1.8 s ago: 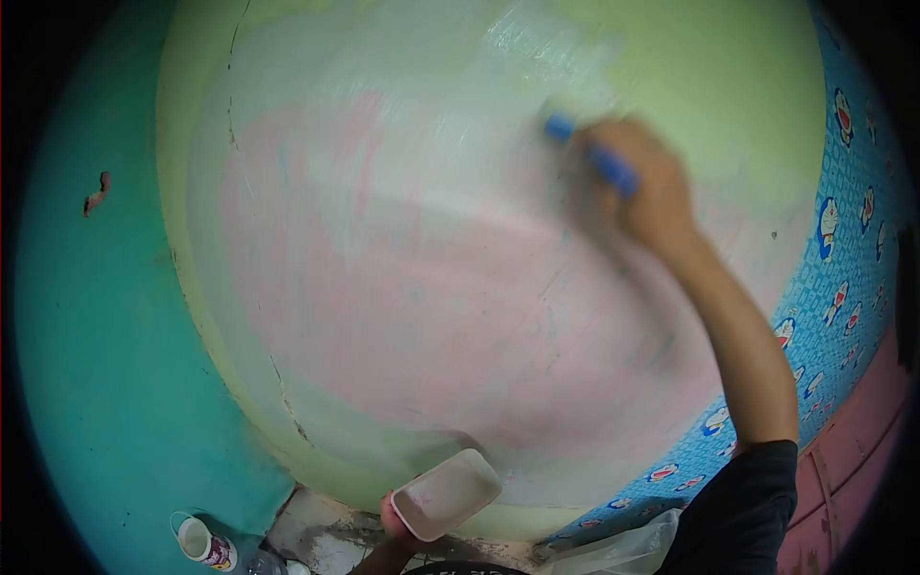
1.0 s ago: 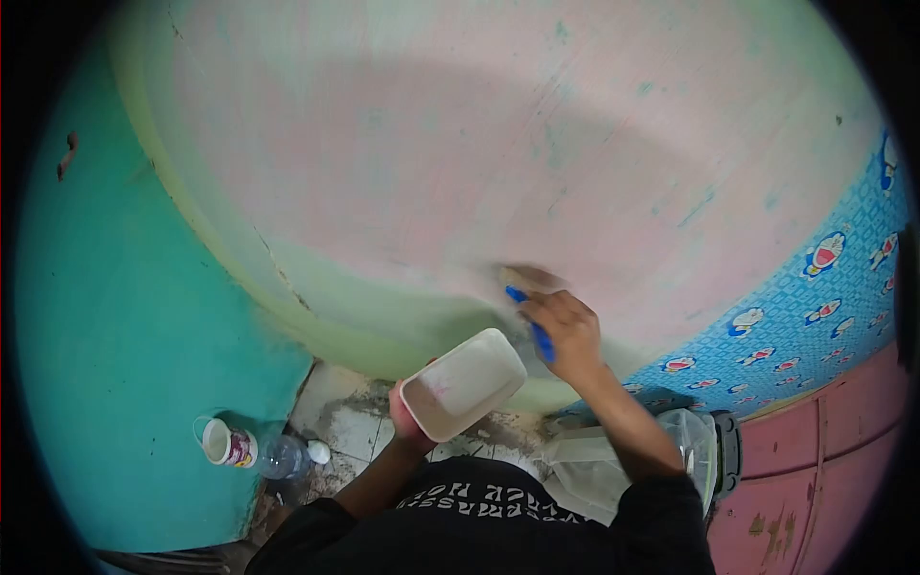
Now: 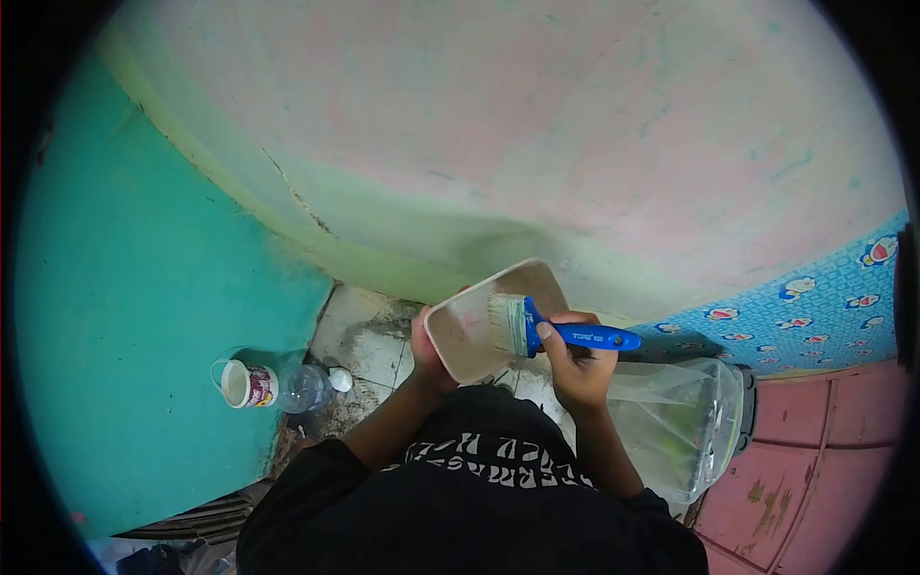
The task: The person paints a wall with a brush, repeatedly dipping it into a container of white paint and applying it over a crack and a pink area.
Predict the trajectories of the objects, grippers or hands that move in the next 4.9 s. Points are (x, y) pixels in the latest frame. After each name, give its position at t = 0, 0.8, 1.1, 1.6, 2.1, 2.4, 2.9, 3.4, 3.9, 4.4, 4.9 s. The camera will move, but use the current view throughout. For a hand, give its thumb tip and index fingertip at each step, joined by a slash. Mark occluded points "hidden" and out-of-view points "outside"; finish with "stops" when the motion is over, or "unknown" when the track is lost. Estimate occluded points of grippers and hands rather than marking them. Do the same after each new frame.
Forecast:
blue-handled paintbrush: (552, 331) (451, 317) (458, 312) (491, 318) (573, 319) (669, 321) (845, 249) (720, 282) (754, 273) (877, 248) (687, 314)
white rectangular paint container: (492, 321) (445, 313) (450, 313) (484, 307) (548, 308) (574, 314) (585, 334) (570, 336) (585, 347) (593, 346) (588, 336)
left hand: (431, 301)/(486, 290) (386, 285)/(434, 278) (390, 279)/(440, 276) (423, 271)/(475, 272) (489, 273)/(540, 275) (521, 284)/(575, 288) (533, 314)/(577, 312) (510, 320)/(556, 309) (533, 330)/(576, 324) (543, 327)/(586, 321) (535, 320)/(577, 313)
right hand: (545, 330)/(553, 321) (441, 312)/(452, 310) (447, 308)/(457, 306) (483, 313)/(493, 311) (570, 316)/(575, 317) (673, 318)/(680, 314) (847, 258)/(848, 267) (724, 281)/(724, 291) (747, 279)/(751, 285) (880, 248)/(878, 252) (681, 311)/(687, 317)

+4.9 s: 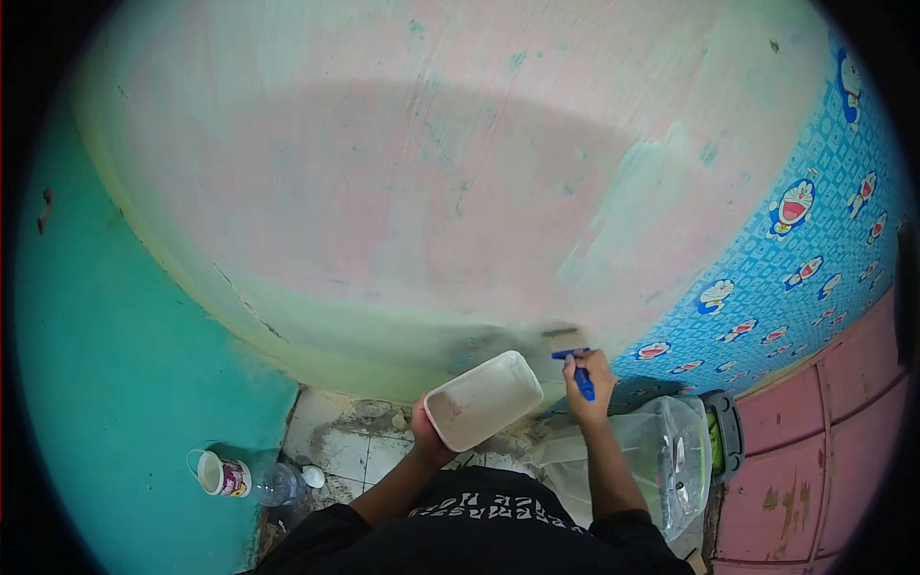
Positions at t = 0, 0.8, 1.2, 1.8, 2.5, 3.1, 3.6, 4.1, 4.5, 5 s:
blue-handled paintbrush: (575, 361) (577, 338) (693, 177) (762, 121) (696, 197) (709, 221) hidden (747, 50) (639, 255) (737, 92)
white rectangular paint container: (483, 401) (467, 401) (452, 398) (457, 384) (507, 394) (524, 425) (528, 430) (517, 422) stops
left hand: (429, 393)/(469, 383) (412, 387)/(458, 383) (400, 381)/(448, 380) (400, 369)/(447, 363) (450, 400)/(490, 379) (471, 439)/(508, 409) (477, 447)/(515, 417) (462, 440)/(496, 409) stops
right hand: (568, 360)/(575, 364) (576, 338)/(580, 344) (699, 177)/(699, 200) (772, 116)/(770, 134) (692, 204)/(703, 206) (707, 243)/(706, 234) (806, 34)/(801, 27) (749, 60)/(738, 57) (647, 256)/(643, 255) (731, 99)/(731, 86)

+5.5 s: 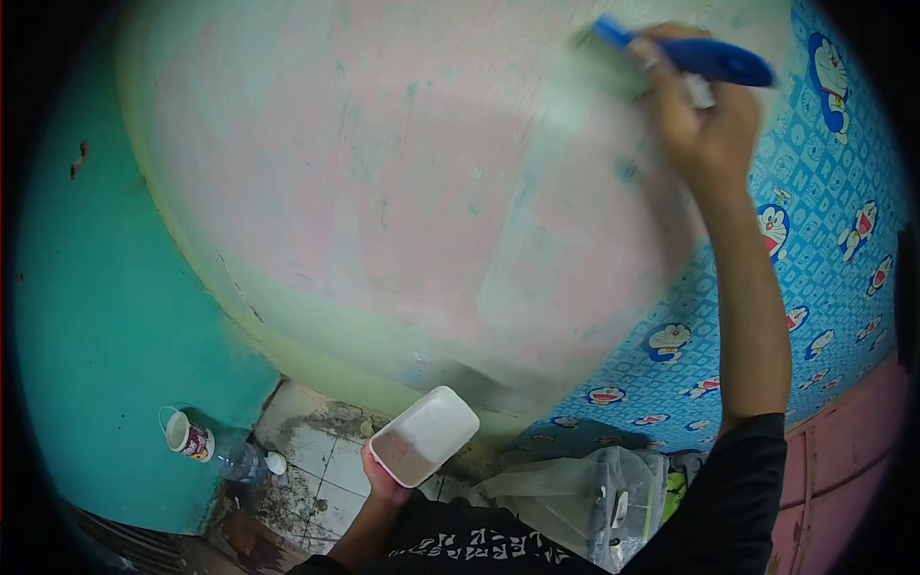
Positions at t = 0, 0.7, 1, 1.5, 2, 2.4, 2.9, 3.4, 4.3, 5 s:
blue-handled paintbrush: (654, 55) (637, 64) (471, 349) (537, 206) (463, 354) (491, 334) (570, 277) (546, 378) (643, 339) (768, 133)
white rectangular paint container: (424, 436) (368, 417) (353, 398) (343, 393) (329, 393) (331, 397) (342, 403) (400, 413) (466, 426) (458, 433)
left hand: (370, 437)/(407, 421) (338, 430)/(354, 401) (342, 423)/(338, 386) (294, 381)/(333, 375) (294, 386)/(324, 377) (325, 419)/(324, 380) (309, 404)/(334, 387) (384, 428)/(392, 397) (435, 425)/(456, 411) (399, 426)/(438, 412)
right hand: (641, 61)/(643, 41) (624, 61)/(626, 43) (475, 367)/(465, 356) (539, 228)/(525, 204) (468, 369)/(461, 354) (488, 357)/(480, 335) (584, 303)/(568, 286) (553, 399)/(542, 382) (652, 357)/(639, 341) (778, 150)/(770, 123)

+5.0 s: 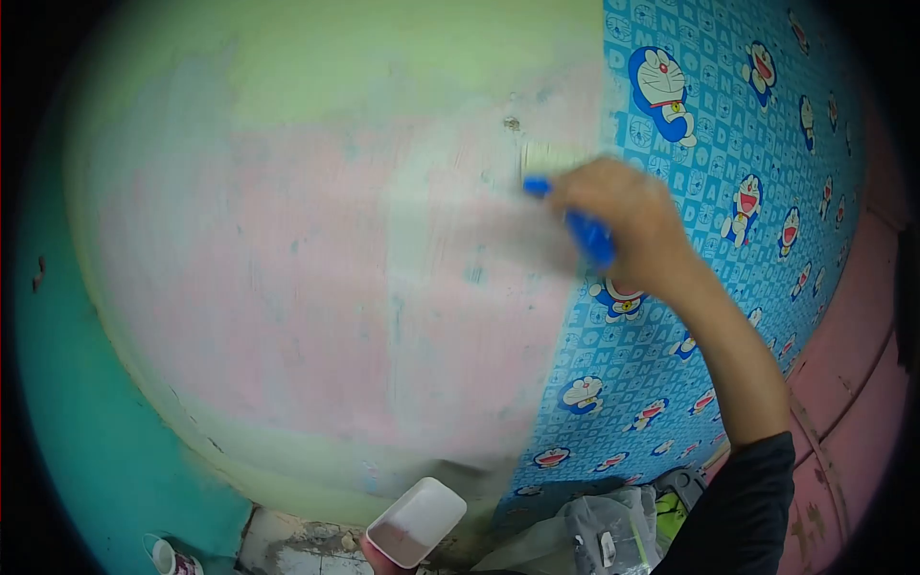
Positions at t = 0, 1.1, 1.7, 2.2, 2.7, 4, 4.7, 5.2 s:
blue-handled paintbrush: (565, 201) (609, 115) (429, 522) (377, 557) (359, 554) (369, 551) (386, 553) (391, 546)
white rectangular paint container: (417, 523) (399, 542) (343, 554) (338, 551) (337, 562) (336, 538) (350, 542) (339, 540)
left hand: (361, 527)/(394, 509) (347, 542)/(385, 526) (293, 542)/(330, 535) (291, 535)/(325, 527) (289, 545)/(325, 536) (292, 530)/(321, 520) (303, 531)/(335, 521) (300, 530)/(332, 525)
right hand: (582, 209)/(560, 194) (608, 116)/(603, 105) (430, 526)/(432, 519) (380, 554)/(391, 548) (356, 550)/(365, 549) (377, 552)/(387, 547) (394, 556)/(404, 551) (407, 549)/(413, 543)

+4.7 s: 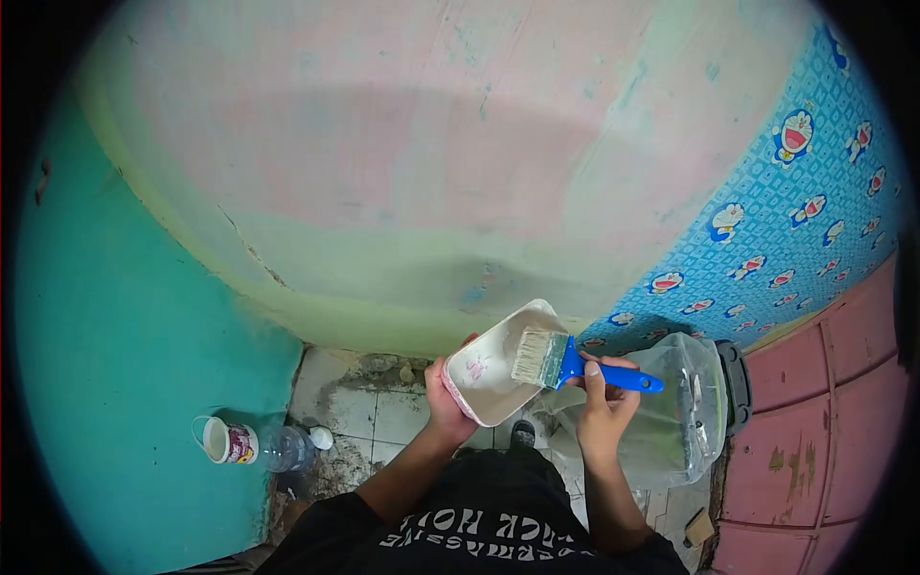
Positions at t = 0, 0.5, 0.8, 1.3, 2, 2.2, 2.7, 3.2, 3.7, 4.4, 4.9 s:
blue-handled paintbrush: (579, 365) (581, 356) (591, 335) (633, 284) hidden hidden hidden hidden hidden outside hidden
white rectangular paint container: (503, 362) (499, 359) (508, 345) (541, 317) (553, 305) (524, 305) (460, 318) (432, 349) (417, 359) (404, 350) (402, 346)
left hand: (441, 356)/(481, 336) (443, 354)/(490, 339) (449, 342)/(492, 325) (481, 317)/(519, 299) (498, 315)/(533, 291) (468, 316)/(503, 289) (398, 319)/(437, 304) (373, 341)/(419, 331) (354, 348)/(397, 342) (342, 342)/(390, 335) (342, 337)/(388, 332)
right hand: (593, 368)/(602, 360) (605, 358)/(608, 350) (613, 334)/(615, 327) (659, 283)/(657, 277) unknown

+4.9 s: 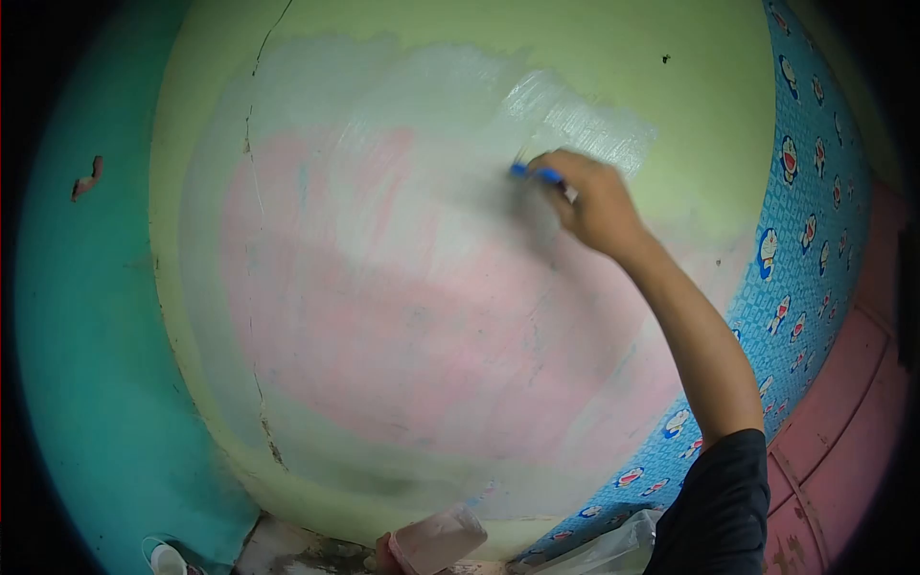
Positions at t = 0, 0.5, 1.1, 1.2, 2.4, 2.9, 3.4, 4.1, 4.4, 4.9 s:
blue-handled paintbrush: (535, 171) (537, 124) (513, 108) (470, 155) (435, 159) (452, 241) (590, 181) (591, 253) (663, 194) (639, 223)
white rectangular paint container: (437, 540) (435, 541) (425, 538) (425, 536) (356, 541) (363, 544) (378, 547) (389, 547) (407, 552) (439, 543)
left hand: (384, 530)/(420, 529) (382, 534)/(419, 528) (371, 528)/(410, 527) (369, 528)/(409, 525) (308, 550)/(334, 535) (311, 549)/(340, 535) (336, 550)/(360, 537) (366, 554)/(378, 538) (363, 552)/(393, 540) (391, 552)/(417, 535)
right hand: (546, 183)/(536, 164) (549, 144)/(536, 120) (523, 128)/(511, 109) (485, 170)/(474, 149) (445, 159)/(444, 143) (474, 261)/(451, 242) (598, 210)/(594, 181) (602, 276)/(594, 256) (667, 196)/(664, 187) (642, 228)/(640, 220)

